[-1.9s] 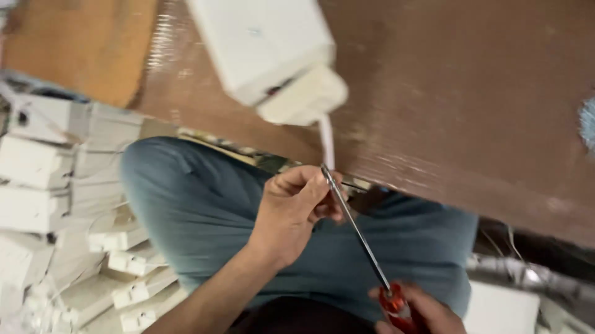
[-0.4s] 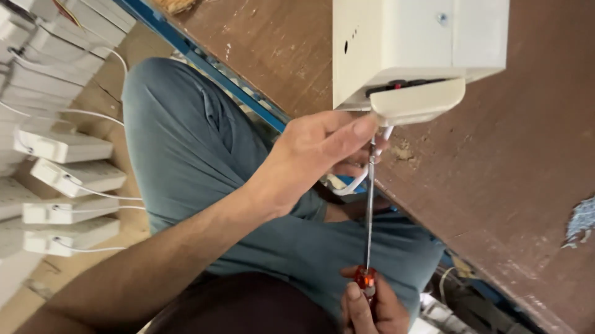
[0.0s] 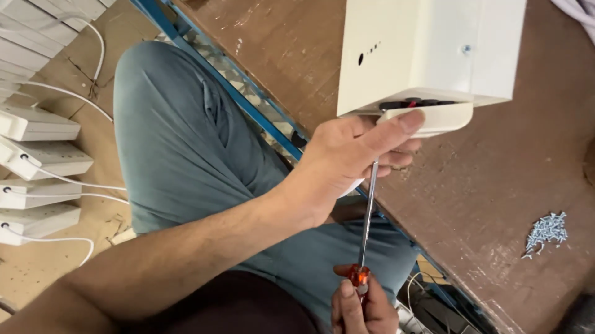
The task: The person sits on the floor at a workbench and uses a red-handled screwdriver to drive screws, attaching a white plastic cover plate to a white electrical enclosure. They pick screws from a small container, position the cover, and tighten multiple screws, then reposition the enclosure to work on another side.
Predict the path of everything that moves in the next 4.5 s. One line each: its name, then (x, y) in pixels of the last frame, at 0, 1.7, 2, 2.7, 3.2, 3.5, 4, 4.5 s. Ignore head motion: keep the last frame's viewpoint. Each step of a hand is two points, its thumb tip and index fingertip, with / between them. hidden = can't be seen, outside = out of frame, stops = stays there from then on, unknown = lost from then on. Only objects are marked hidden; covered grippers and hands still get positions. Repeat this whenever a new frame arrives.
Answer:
red-handled screwdriver: (363, 260) hidden hidden (350, 268) (345, 261) (346, 258) (354, 251) (385, 221)
white plastic cover plate: (428, 120) (416, 125) (420, 127) (491, 131) (491, 131) (491, 131) (491, 131) (499, 91)
white electrical enclosure: (430, 51) (430, 51) (430, 51) (430, 51) (430, 51) (430, 51) (430, 51) outside
left hand: (414, 121)/(408, 138) (383, 135)/(394, 147) (394, 134)/(398, 139) (402, 167)/(422, 186) (396, 155)/(413, 176) (397, 152)/(415, 170) (412, 148)/(423, 160) (435, 120)/(445, 129)

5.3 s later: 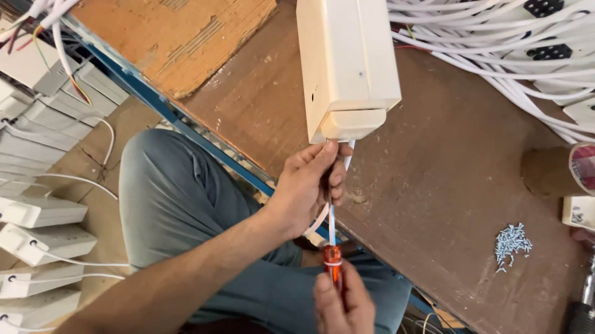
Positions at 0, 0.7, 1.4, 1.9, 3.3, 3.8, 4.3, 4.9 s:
red-handled screwdriver: (332, 241) (421, 232) (419, 235) (418, 236) (433, 240) (426, 236) (418, 239) (411, 240)
white plastic cover plate: (353, 123) (408, 122) (412, 129) stops
white electrical enclosure: (346, 56) (381, 85) (395, 92) (393, 45) stops
left hand: (330, 144)/(348, 156) (389, 144)/(405, 156) (399, 152)/(411, 166) (399, 152)/(408, 166) (391, 153)/(400, 169) (384, 151)/(393, 165) stops
right hand: (339, 269)/(316, 257) (438, 262)/(418, 253) (427, 255)/(420, 248) (417, 271)/(436, 254) (451, 269)/(442, 261) (447, 273)/(445, 262) (422, 285)/(447, 270) (433, 284)/(425, 275)

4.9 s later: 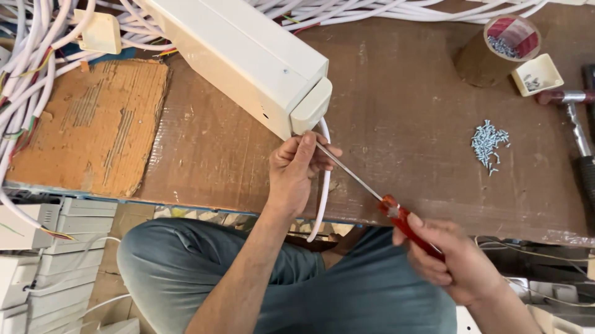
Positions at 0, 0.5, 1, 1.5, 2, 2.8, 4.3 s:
red-handled screwdriver: (377, 196) (375, 194) (376, 194) (375, 195) (388, 199) (420, 167) (401, 170)
white plastic cover plate: (311, 106) (311, 106) (311, 106) (311, 106) (311, 106) (302, 111) (296, 110)
left hand: (306, 137)/(324, 143) (305, 136)/(322, 142) (304, 136)/(321, 143) (302, 138)/(319, 144) (314, 146)/(334, 149) (343, 114)/(363, 116) (325, 105)/(340, 111)
right hand: (410, 224)/(407, 218) (424, 217)/(402, 241) (416, 219)/(399, 238) (400, 224)/(394, 237) (412, 234)/(420, 219) (442, 203)/(454, 186) (426, 208)/(446, 179)

